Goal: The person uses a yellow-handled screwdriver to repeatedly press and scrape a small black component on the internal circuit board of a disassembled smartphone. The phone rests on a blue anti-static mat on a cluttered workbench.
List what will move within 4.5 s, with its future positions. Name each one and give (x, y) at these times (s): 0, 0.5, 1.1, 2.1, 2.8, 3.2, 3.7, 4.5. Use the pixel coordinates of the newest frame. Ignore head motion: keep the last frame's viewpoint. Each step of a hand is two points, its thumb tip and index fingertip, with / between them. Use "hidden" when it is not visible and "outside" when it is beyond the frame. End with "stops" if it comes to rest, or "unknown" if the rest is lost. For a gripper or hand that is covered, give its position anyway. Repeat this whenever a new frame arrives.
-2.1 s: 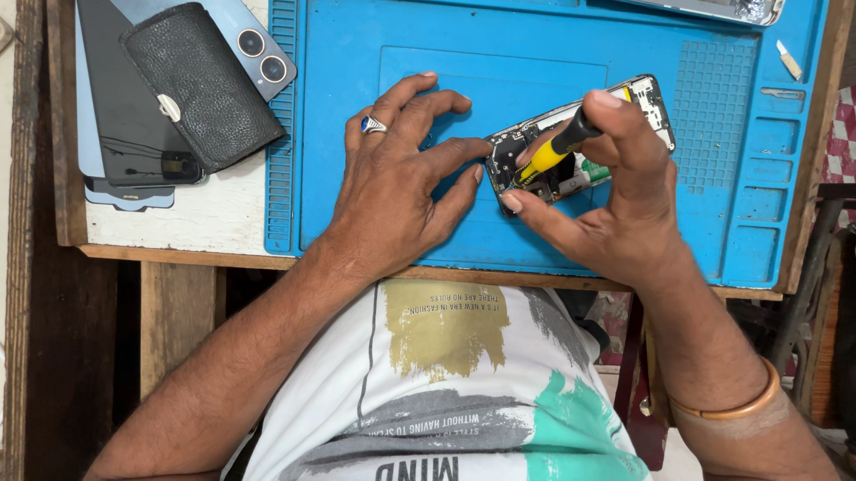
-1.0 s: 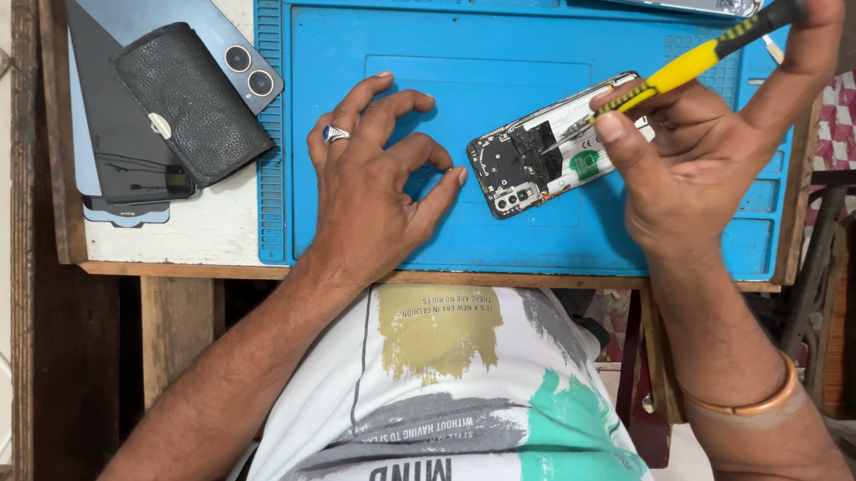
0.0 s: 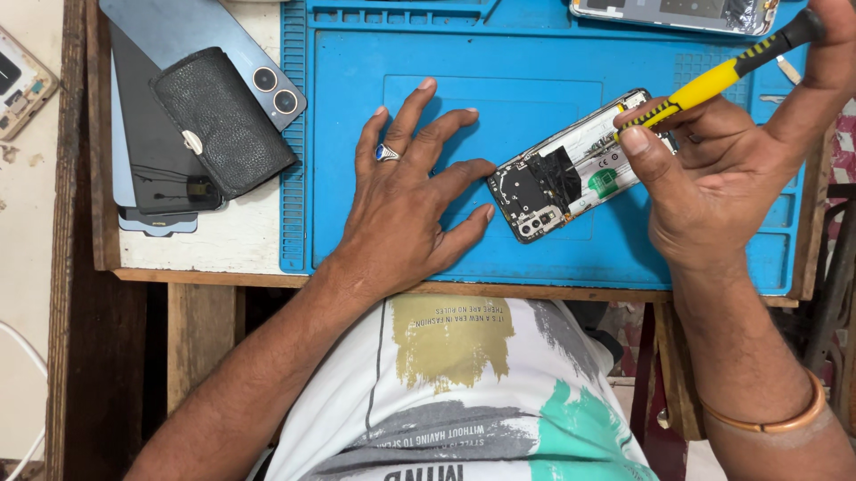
yellow and black screwdriver: (695, 92) (671, 104) (596, 135) (561, 151) (561, 147) (553, 147) stops
left hand: (486, 214)/(485, 183) (462, 203)/(483, 195) (492, 220)/(484, 191) stops
right hand: (632, 130)/(822, 25) (620, 146)/(778, 36) (562, 164)/(677, 71) (514, 183)/(600, 96) (519, 175)/(603, 86) (527, 180)/(591, 85) (522, 182)/(600, 104) (522, 178)/(601, 102)

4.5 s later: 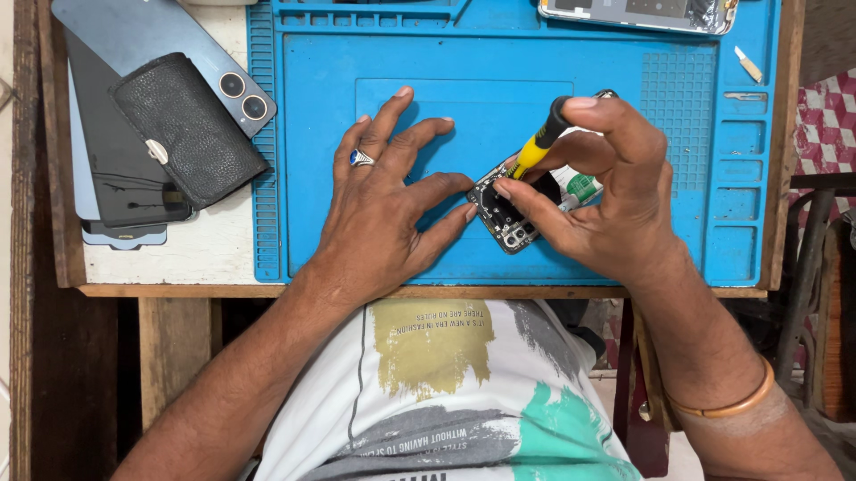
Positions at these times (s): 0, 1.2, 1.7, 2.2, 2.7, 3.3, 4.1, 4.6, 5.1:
yellow and black screwdriver: (532, 154) (534, 153) (534, 156) (527, 157) (530, 160) (534, 156) (553, 142) (538, 156) (654, 82)
left hand: (470, 219)/(465, 196) (472, 225)/(463, 203) (472, 228)/(462, 204) (473, 229)/(464, 205) (472, 229)/(465, 202) (473, 229)/(465, 202) (472, 232)/(464, 205) (472, 231)/(465, 203) (488, 250)/(472, 205)
right hand: (502, 180)/(577, 104) (502, 198)/(566, 103) (513, 187)/(568, 103) (505, 190)/(561, 101) (505, 193)/(553, 103) (517, 198)/(564, 97) (515, 176)/(606, 80) (507, 190)/(584, 96) (607, 127)/(752, 22)

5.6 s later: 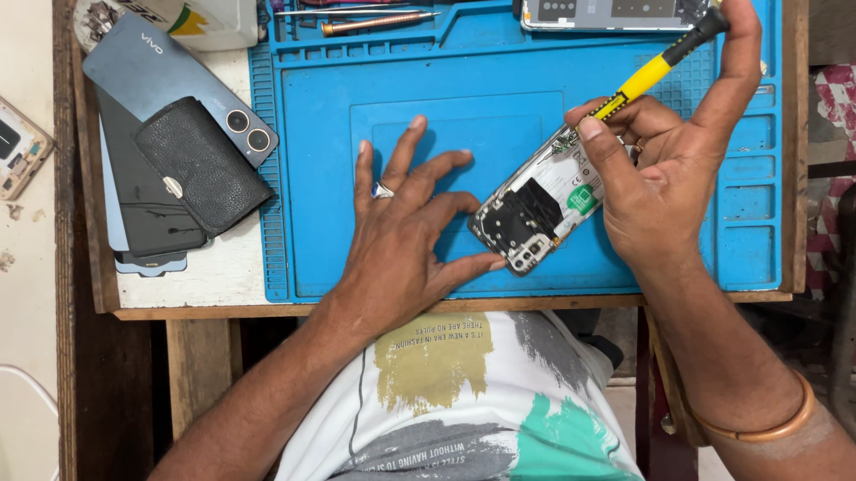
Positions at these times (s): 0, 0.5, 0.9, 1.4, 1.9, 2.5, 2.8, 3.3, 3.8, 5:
yellow and black screwdriver: (641, 83) (683, 72) (712, 83) (704, 88) (707, 89) (697, 86) (696, 80) (715, 83) (689, 67) (549, 162)
left hand: (502, 274)/(474, 225) (498, 281)/(477, 238) (496, 283)/(472, 237) (496, 282)/(472, 235) (493, 279)/(476, 230) (496, 284)/(492, 197) (492, 274)/(491, 196) (489, 262)/(486, 194) (479, 245)/(485, 193) (488, 266)/(487, 188)
right hand: (597, 137)/(722, 56) (628, 123)/(791, 16) (642, 138)/(824, 24) (638, 141)/(811, 24) (647, 145)/(798, 33) (639, 140)/(803, 23) (635, 132)/(798, 11) (655, 135)/(657, 122) (641, 122)/(754, 20) (531, 205)/(621, 99)

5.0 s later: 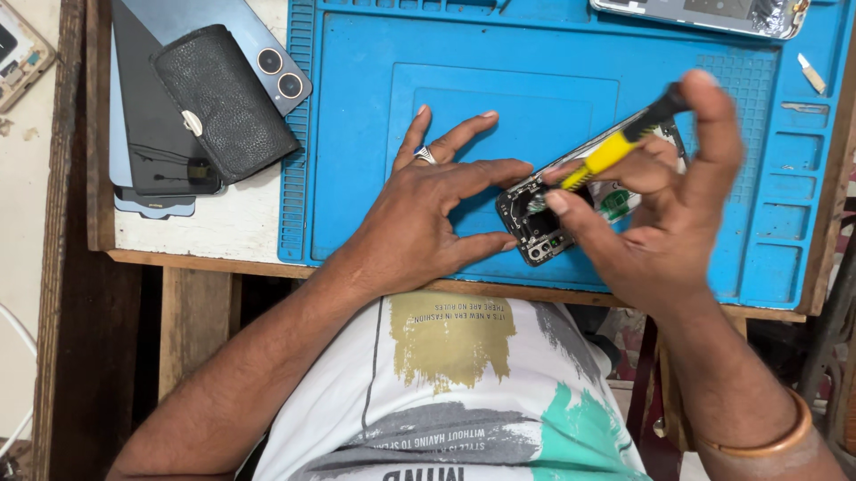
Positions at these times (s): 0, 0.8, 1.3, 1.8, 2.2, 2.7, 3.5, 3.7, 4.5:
yellow and black screwdriver: (603, 156) (573, 157) (543, 174) (538, 169) (544, 163) (545, 164) (537, 169) (537, 163) (536, 156)
left hand: (515, 256)/(527, 175) (519, 254)/(529, 162) (517, 253)/(530, 156) (520, 250)/(530, 145) (516, 253)/(527, 143) stops
right hand: (571, 198)/(700, 98) (532, 195)/(639, 92) (503, 207)/(582, 126) (525, 202)/(577, 114) (515, 190)/(583, 97) (513, 196)/(591, 106) (516, 192)/(572, 103) (515, 196)/(570, 101) (505, 205)/(577, 96)

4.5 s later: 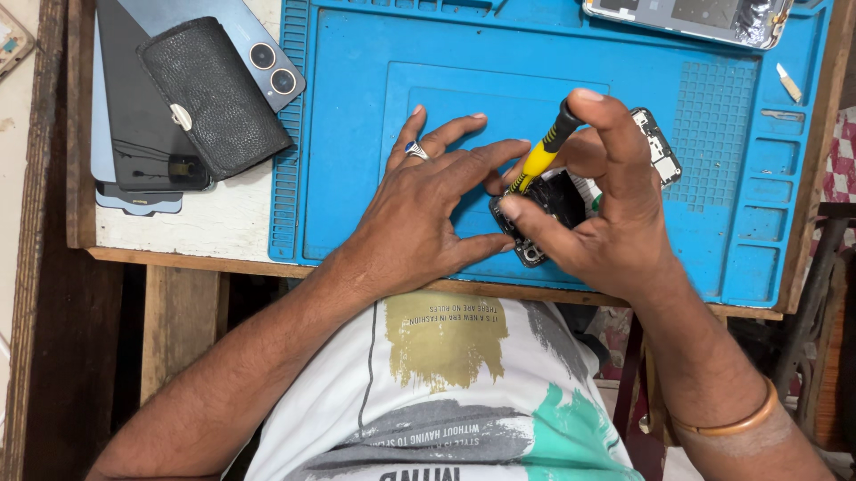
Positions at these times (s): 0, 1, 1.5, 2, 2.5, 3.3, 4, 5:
yellow and black screwdriver: (538, 160) (558, 146) (537, 173) (526, 180) (502, 163) (504, 156) (500, 157) (527, 146)
opened smartphone with exposed battery and board: (584, 187) (582, 188) (584, 188) (585, 190) (567, 167) (567, 164) (568, 161) (575, 168)
left hand: (513, 253)/(523, 145) (512, 256)/(524, 148) (511, 255)/(522, 145) (506, 255)/(518, 150) (475, 185)/(503, 124) (498, 205)/(497, 127) (500, 210)/(499, 125) (509, 236)/(525, 118)
right hand: (505, 207)/(580, 104) (528, 188)/(613, 92) (505, 214)/(572, 125) (515, 219)/(563, 142) (485, 182)/(517, 116) (494, 184)/(520, 114) (491, 184)/(514, 118) (511, 184)/(558, 87)

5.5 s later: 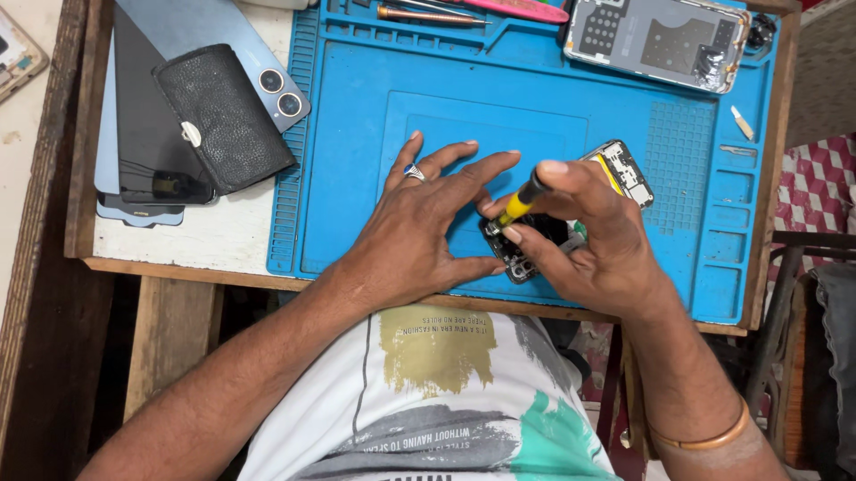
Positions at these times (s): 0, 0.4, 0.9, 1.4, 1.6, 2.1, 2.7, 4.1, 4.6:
yellow and black screwdriver: (518, 204) (530, 192) (523, 200) (527, 191) (531, 189) (528, 189) (558, 183) (542, 199) (529, 206)
right hand: (511, 231)/(550, 162) (495, 225)/(561, 136) (505, 233)/(551, 152) (510, 227)/(557, 141) (500, 231)/(565, 132) (507, 226)/(565, 133) (531, 210)/(612, 135) (520, 223)/(586, 162) (497, 231)/(566, 165)

